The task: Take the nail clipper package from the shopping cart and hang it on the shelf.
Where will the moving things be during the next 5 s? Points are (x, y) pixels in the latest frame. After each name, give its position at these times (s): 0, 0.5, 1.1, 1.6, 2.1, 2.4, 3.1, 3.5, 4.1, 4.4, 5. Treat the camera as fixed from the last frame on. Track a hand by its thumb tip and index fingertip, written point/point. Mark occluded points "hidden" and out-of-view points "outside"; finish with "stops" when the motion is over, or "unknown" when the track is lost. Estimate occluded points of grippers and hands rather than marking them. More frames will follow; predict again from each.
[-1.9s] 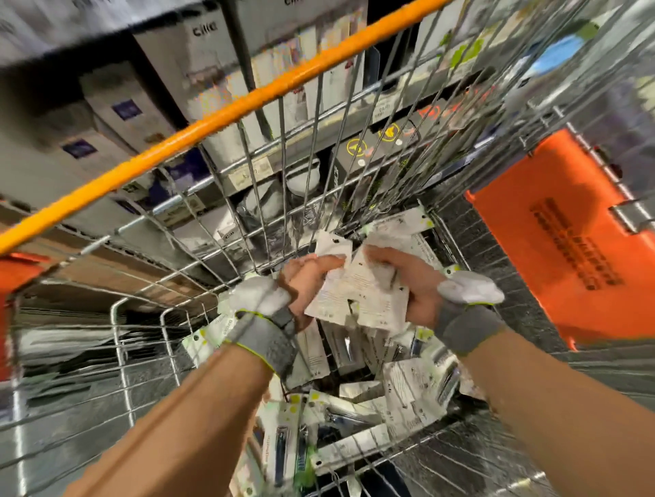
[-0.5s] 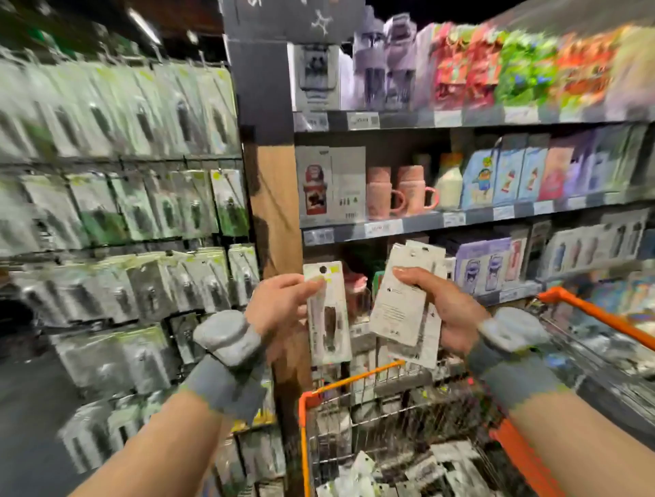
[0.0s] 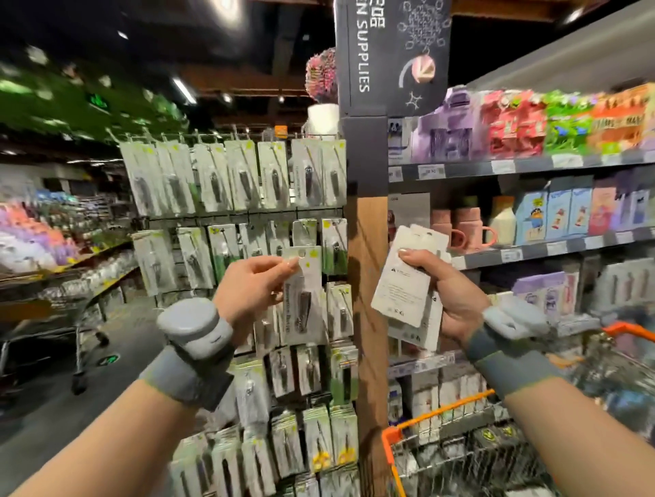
white nail clipper package: (303, 295) (216, 277) (199, 265) (211, 242) (223, 239) (232, 244) (209, 233) stops
green and white nail clipper package: (406, 277) (347, 246) (291, 223) (247, 206) (251, 200) (248, 199) (244, 201) (222, 190) (181, 174) (172, 176) (149, 185)
white nail clipper package: hidden hidden hidden hidden hidden hidden (293, 236) (274, 229) (274, 216) (269, 214) (258, 216)
white nail clipper package: hidden hidden hidden hidden hidden hidden hidden (289, 184) (285, 177) (280, 174) (264, 173)
left hand: (298, 259)/(302, 267) (220, 241)/(213, 238) (205, 242)/(201, 233) (230, 227)/(227, 222) (241, 222)/(241, 219) (239, 219)/(243, 222) (248, 178)/(250, 189) (267, 205)/(248, 197) (219, 159)/(235, 181) (221, 178)/(220, 174) (184, 173)/(186, 185)
right hand: (397, 254)/(397, 258) (362, 226)/(350, 221) (314, 213)/(304, 205) (279, 198)/(282, 190) (276, 191)/(278, 184) (272, 191)/(274, 185) (270, 196)/(266, 194) (255, 187)/(251, 185) (253, 187)/(252, 186) (249, 188)/(247, 186) (235, 190)/(234, 187)

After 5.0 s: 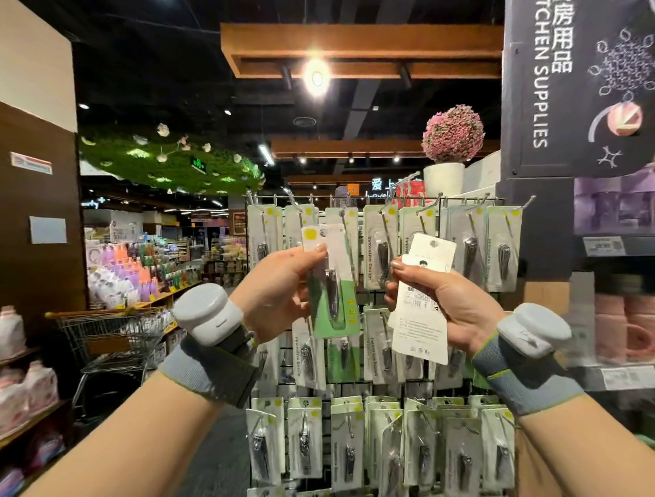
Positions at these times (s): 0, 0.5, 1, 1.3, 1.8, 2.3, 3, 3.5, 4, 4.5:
green and white nail clipper package: (332, 281) (311, 299) (299, 320) (335, 350) (337, 352) stops
white nail clipper package: (421, 310) (422, 311) (442, 323) (425, 329) (415, 324) (415, 320) (416, 286) (381, 275) (370, 295) (274, 292)
white nail clipper package: (434, 250) (432, 247) (453, 259) (432, 262) (422, 260) (426, 257) (442, 254) (440, 255) (419, 252) (415, 252)
left hand: (330, 247)/(333, 264) (308, 269)/(313, 243) (307, 286)/(305, 274) (333, 311)/(335, 304) (340, 306)/(351, 309) (345, 276)/(353, 275) (435, 306)/(409, 289) (374, 270)/(380, 271) (370, 248)/(371, 234) (275, 246)/(274, 232)
right hand: (388, 271)/(387, 266) (391, 272)/(384, 262) (410, 281)/(403, 272) (389, 288)/(386, 279) (381, 285)/(379, 276) (382, 280)/(379, 271) (396, 238)/(396, 250) (398, 243)/(395, 239) (376, 256)/(378, 242) (383, 239)/(377, 235)

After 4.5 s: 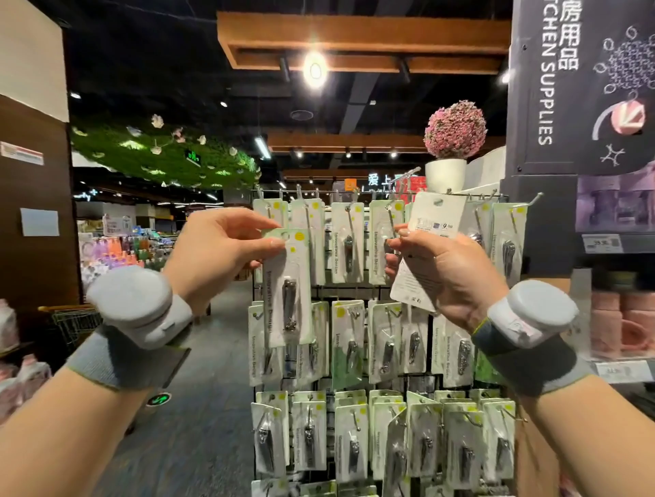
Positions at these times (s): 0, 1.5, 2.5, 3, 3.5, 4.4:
white nail clipper package: (288, 287) (296, 230) (307, 258) stops
white nail clipper package: (427, 249) (331, 190) (349, 190) (327, 212) (351, 227) (435, 235)
left hand: (287, 241)/(286, 227) (293, 171)/(292, 171) (326, 131)/(322, 157) (324, 164)/(323, 185) (338, 181)/(341, 185) (414, 198)/(416, 178)
right hand: (394, 235)/(389, 231) (309, 188)/(306, 183) (327, 184)/(322, 177) (355, 161)/(332, 188) (364, 195)/(369, 199) (484, 185)/(483, 177)

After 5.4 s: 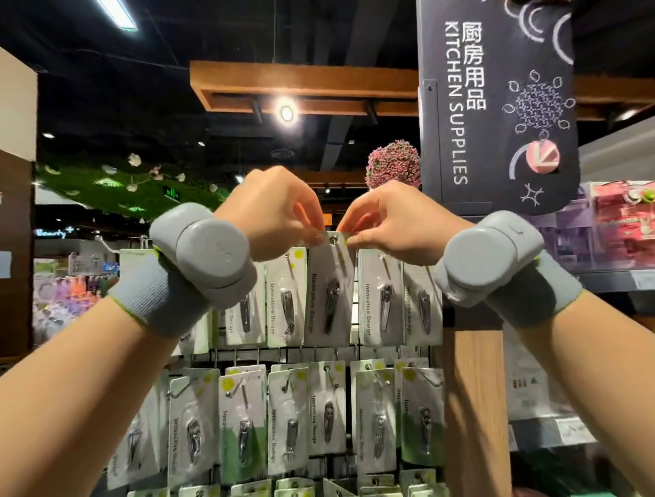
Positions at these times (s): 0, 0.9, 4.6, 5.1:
left hand: (327, 234)/(329, 234) (322, 222)/(328, 218) outside outside
right hand: (340, 244)/(332, 239) (385, 216)/(378, 208) outside unknown

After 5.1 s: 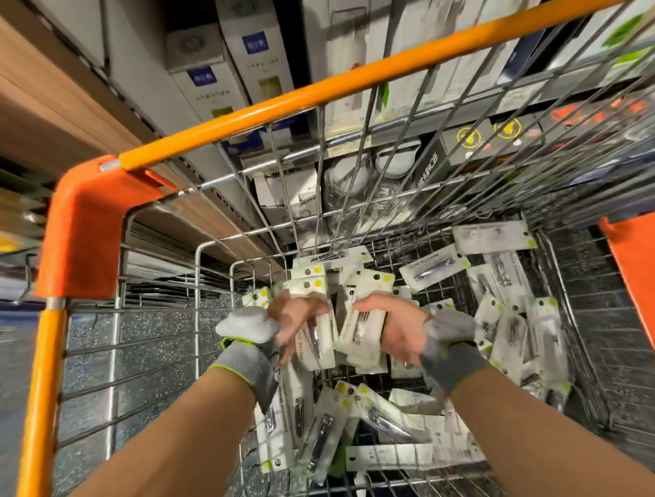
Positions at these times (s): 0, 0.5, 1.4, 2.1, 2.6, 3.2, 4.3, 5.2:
white nail clipper package: (315, 318) (339, 310) (462, 347) hidden hidden hidden hidden hidden
white nail clipper package: hidden (370, 303) outside hidden hidden hidden hidden hidden
left hand: (335, 309)/(328, 299) (342, 311)/(342, 293) (480, 324)/(448, 424) unknown

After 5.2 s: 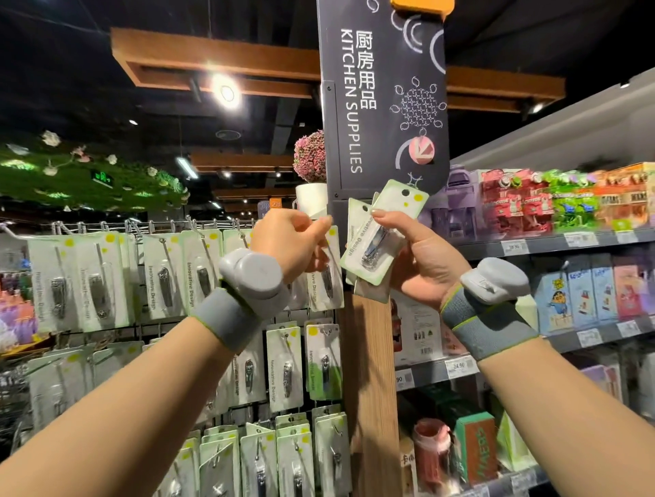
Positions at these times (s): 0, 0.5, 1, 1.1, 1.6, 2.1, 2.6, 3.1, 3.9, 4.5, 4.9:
white nail clipper package: (383, 233) (345, 236) (277, 251) (258, 249) (171, 294) (120, 337) (160, 283) (168, 264) (174, 281) hidden hidden
white nail clipper package: hidden (368, 273) (367, 266) (364, 264) (345, 269) (325, 286) (277, 274) (236, 259) (235, 256) (187, 279) (172, 336)
white nail clipper package: (357, 225) (350, 243) (344, 259) (342, 257) (321, 263) (300, 278) (250, 268) (211, 251) (210, 252) (252, 265) (289, 311)
left hand: (328, 215)/(322, 244) (360, 263)/(330, 242) (296, 243)/(288, 237) (273, 234)/(266, 235) (189, 280)/(172, 217) (110, 285)/(90, 269) (158, 227)/(157, 223) (180, 203)/(181, 206) (191, 182)/(196, 191) (175, 230)/(171, 230) (171, 288)/(167, 284)
right hand: (368, 216)/(368, 215) (381, 213)/(342, 226) (372, 230)/(347, 231) (367, 229)/(343, 230) (348, 229)/(322, 230) (329, 242)/(306, 244) (284, 229)/(262, 232) (244, 216)/(219, 215) (236, 217)/(217, 218) (244, 239)/(257, 247) (277, 303)/(308, 291)

